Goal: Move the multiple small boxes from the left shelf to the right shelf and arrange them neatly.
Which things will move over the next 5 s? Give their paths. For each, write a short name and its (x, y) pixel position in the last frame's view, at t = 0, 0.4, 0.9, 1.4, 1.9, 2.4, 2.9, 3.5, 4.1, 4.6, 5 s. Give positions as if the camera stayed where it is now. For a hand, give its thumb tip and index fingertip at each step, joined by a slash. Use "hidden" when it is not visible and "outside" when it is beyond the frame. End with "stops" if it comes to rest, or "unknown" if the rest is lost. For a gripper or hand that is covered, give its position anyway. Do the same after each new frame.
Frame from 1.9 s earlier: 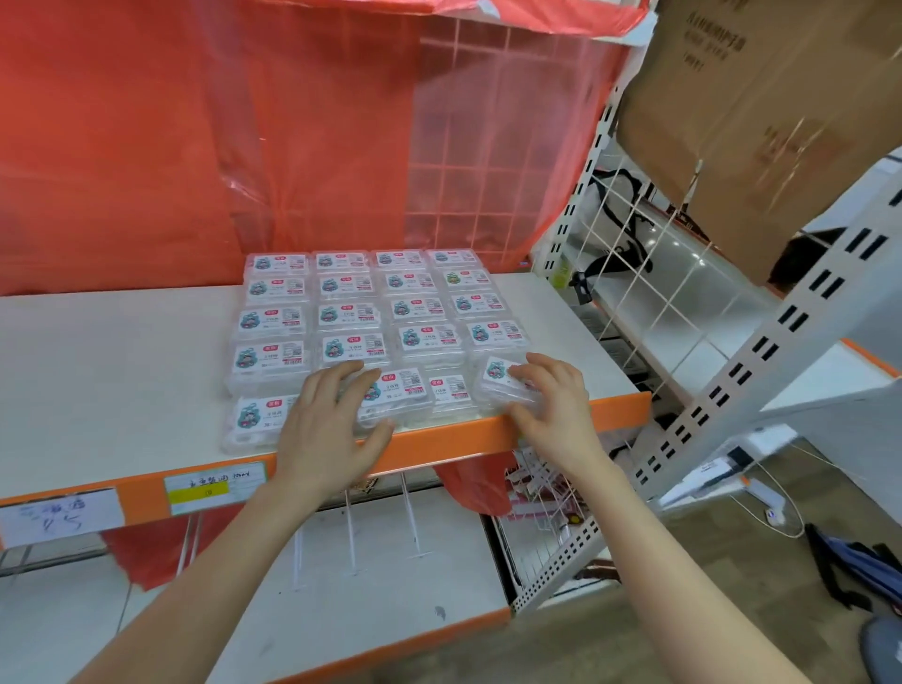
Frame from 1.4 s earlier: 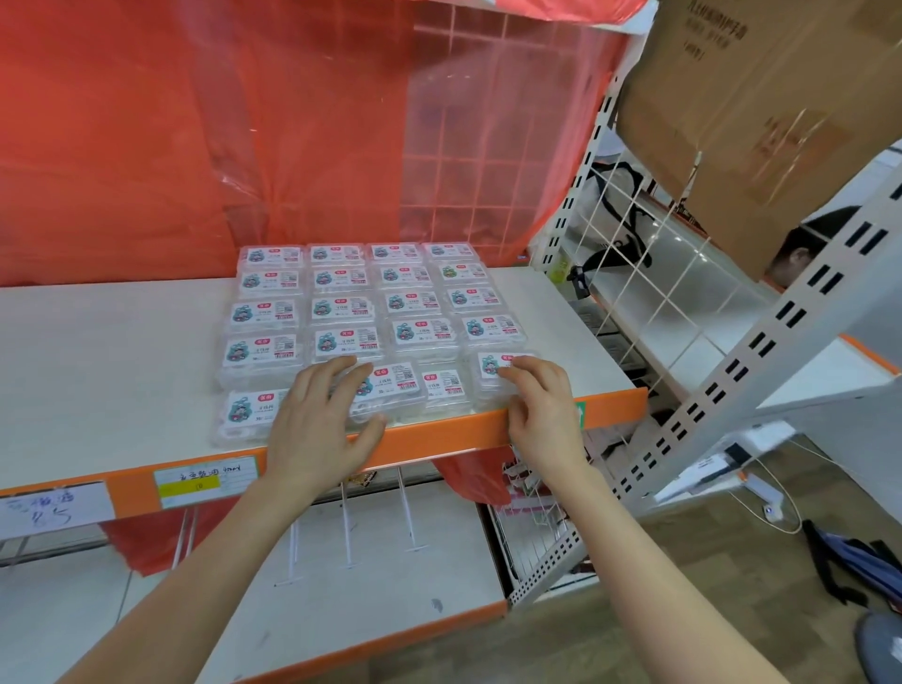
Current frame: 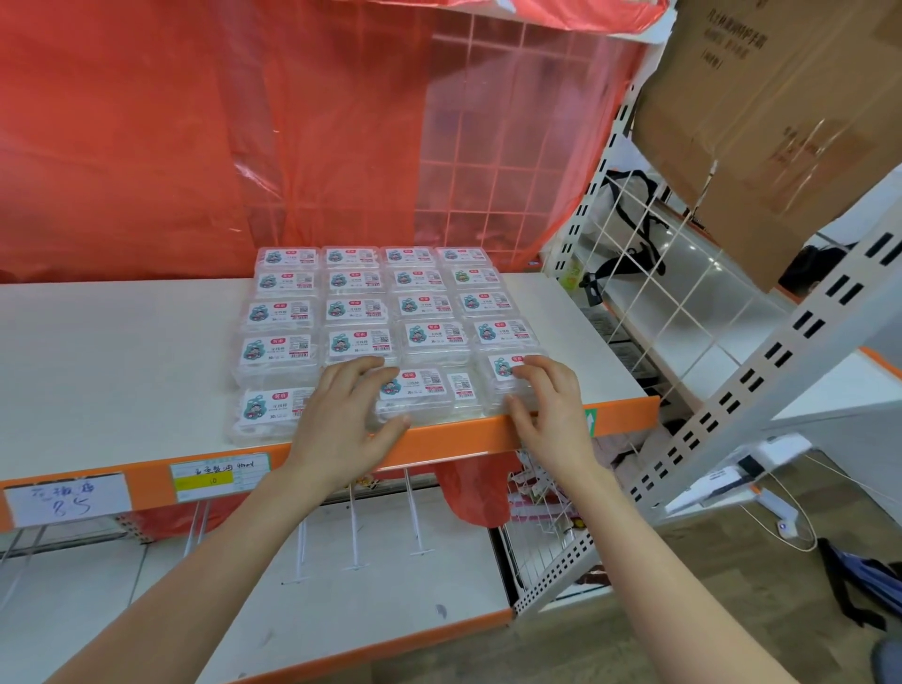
small clear plastic box with label: (411, 395) (437, 388) (444, 383) (446, 380) (450, 380) (443, 380) (443, 380) hidden hidden hidden hidden
left hand: (409, 415)/(392, 371) (432, 409)/(420, 364) (429, 427)/(425, 377) (432, 453)/(434, 396) (438, 446)/(440, 391) (342, 393)/(326, 367) outside outside outside outside outside
right hand: (513, 397)/(514, 374) (510, 402)/(515, 376) (511, 402)/(515, 374) (511, 404)/(515, 376) (509, 402)/(514, 376) (423, 373)/(428, 347) (124, 447)/(128, 410) outside outside outside outside

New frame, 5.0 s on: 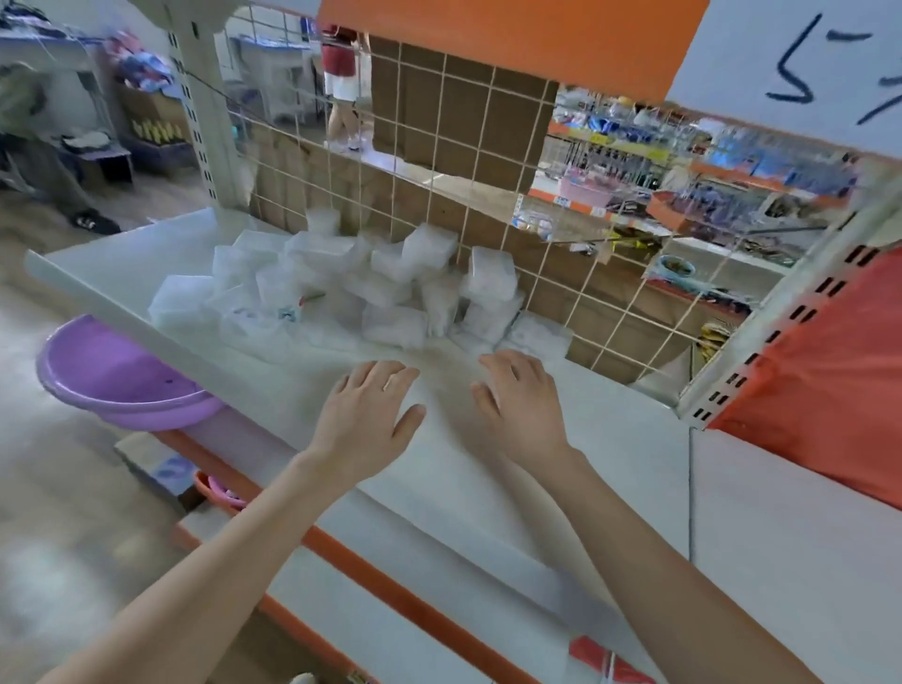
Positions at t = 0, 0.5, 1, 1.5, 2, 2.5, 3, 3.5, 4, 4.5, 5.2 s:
small clear plastic box with label: (490, 274) (483, 271) (473, 302) (440, 351) (402, 380) (403, 364) (383, 359) (358, 371) (335, 367) stops
small clear plastic box with label: (488, 319) (488, 319) (488, 319) (488, 319) (488, 319) (488, 319) (488, 319) (478, 343) (433, 339) (405, 357) (405, 336)
left hand: (418, 402)/(412, 368) (381, 341)/(385, 318) (416, 339)/(428, 314) (414, 367)/(429, 324) (392, 406)/(417, 337) (391, 372)/(406, 314) (389, 394)/(398, 340) (364, 395)/(381, 348) (392, 339)/(397, 297) (379, 380)/(394, 312) (381, 335)/(396, 329)
right hand: (479, 382)/(483, 361) (465, 282)/(494, 274) (468, 315)/(496, 308) (465, 356)/(449, 361) (459, 370)/(419, 390) (425, 381)/(430, 380) (408, 380)/(413, 370) (465, 338)/(489, 305) (424, 354)/(430, 323) (400, 387)/(403, 330) (397, 373)/(423, 333)

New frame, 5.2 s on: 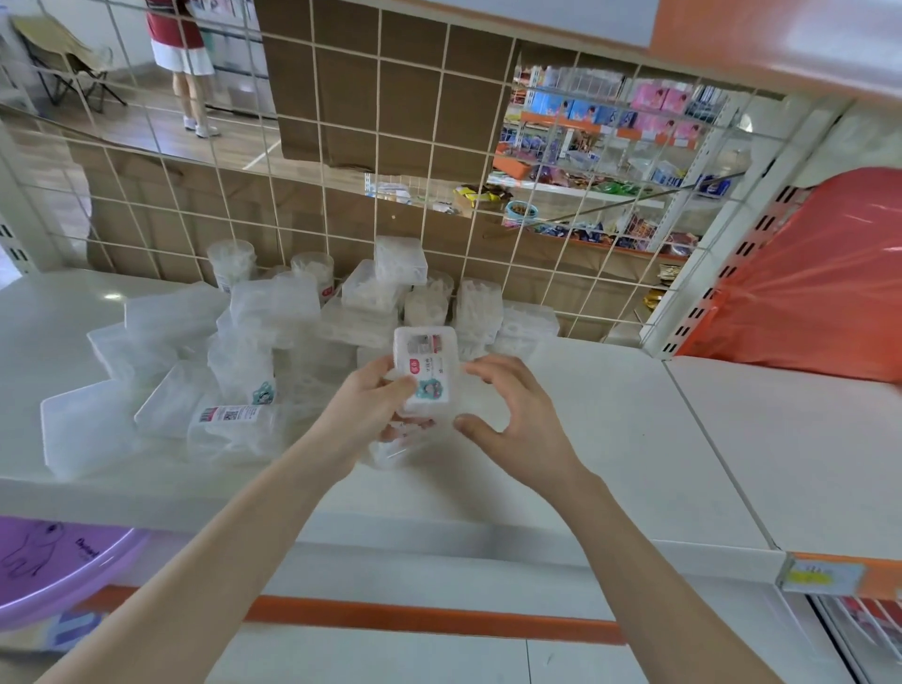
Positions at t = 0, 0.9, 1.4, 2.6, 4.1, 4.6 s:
small clear plastic box with label: (402, 439) (413, 429) (407, 432) outside outside outside
small clear plastic box with label: (424, 369) (518, 439) (519, 444) outside outside outside
left hand: (412, 380)/(425, 367) (423, 453)/(401, 389) (409, 453)/(372, 401) (885, 617)/(833, 524) outside outside
right hand: (453, 415)/(461, 362) (498, 465)/(521, 411) (512, 465)/(531, 421) outside outside outside

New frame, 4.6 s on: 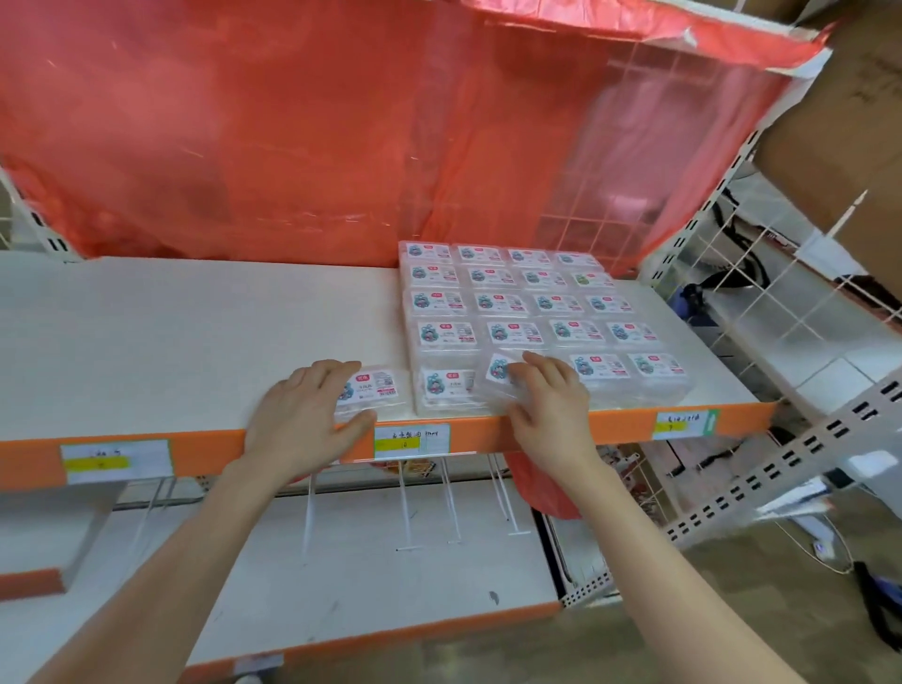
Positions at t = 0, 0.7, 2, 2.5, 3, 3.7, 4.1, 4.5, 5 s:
small clear plastic box with label: (366, 392) (365, 391) (353, 371) (430, 397) (448, 379) (453, 375) stops
small clear plastic box with label: (510, 374) (527, 372) stops
left hand: (368, 412)/(356, 361) (368, 410)/(353, 360) (355, 387)/(335, 343) (436, 412)/(419, 357) (447, 406)/(438, 362) (441, 437)/(431, 378) (427, 370)/(398, 334) (430, 333)/(442, 309) (430, 325)/(437, 310)
right hand: (521, 409)/(508, 371) (509, 417)/(510, 385) (522, 387)/(522, 369) (541, 353)/(537, 339) stops

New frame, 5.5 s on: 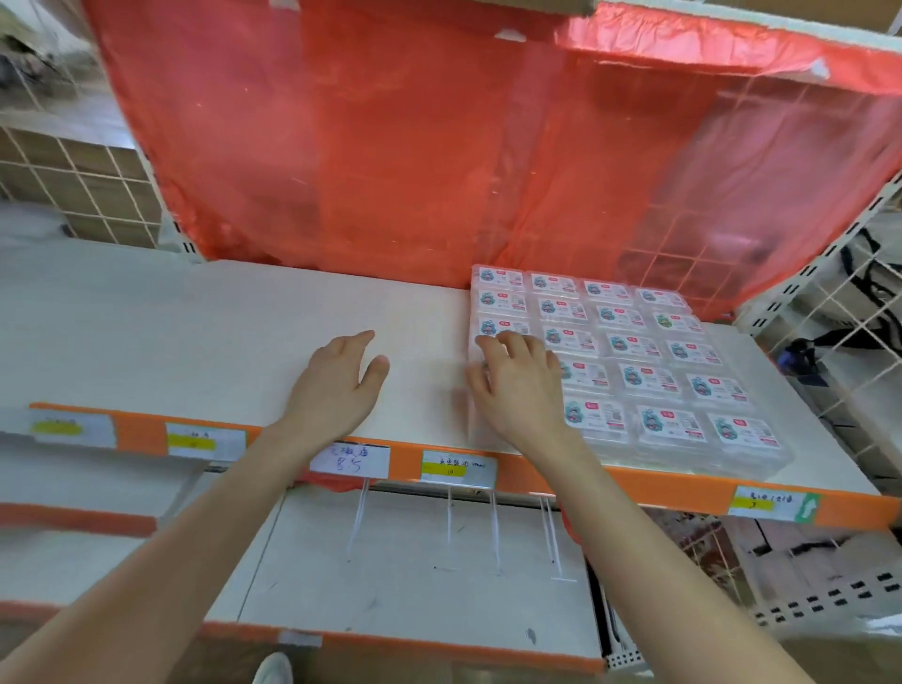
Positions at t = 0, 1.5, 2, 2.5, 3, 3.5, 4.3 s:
small clear plastic box with label: hidden outside outside (5, 210) outside outside outside
left hand: (377, 356)/(367, 328) outside outside outside outside outside outside
right hand: (476, 360)/(480, 337) outside outside outside/(8, 205) outside/(11, 225) outside outside

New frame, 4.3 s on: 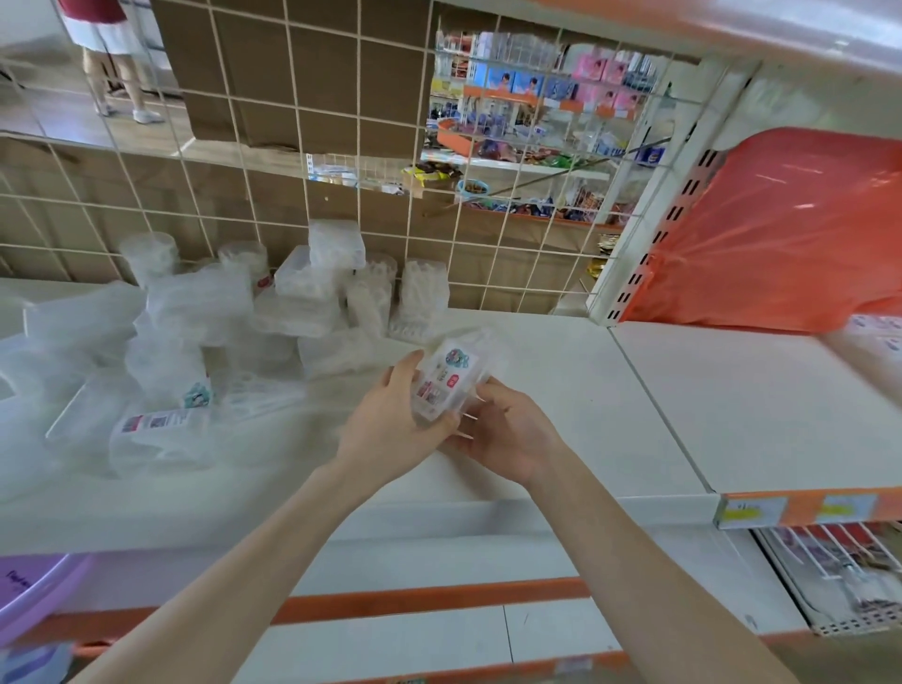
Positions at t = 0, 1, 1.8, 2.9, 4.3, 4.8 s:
small clear plastic box with label: (450, 379) (422, 428) (397, 421) hidden (402, 421) (546, 464)
small clear plastic box with label: (486, 346) (486, 346) (476, 347) (455, 378) (515, 426) (675, 473)
left hand: (455, 407)/(417, 344) (410, 454)/(408, 376) (386, 425)/(381, 387) (453, 415)/(420, 334) (399, 437)/(397, 384) (538, 486)/(522, 423)
right hand: (456, 396)/(441, 374) (423, 398)/(423, 400) (458, 358)/(479, 333) (477, 363)/(428, 371) (517, 450)/(524, 408) (671, 498)/(677, 449)

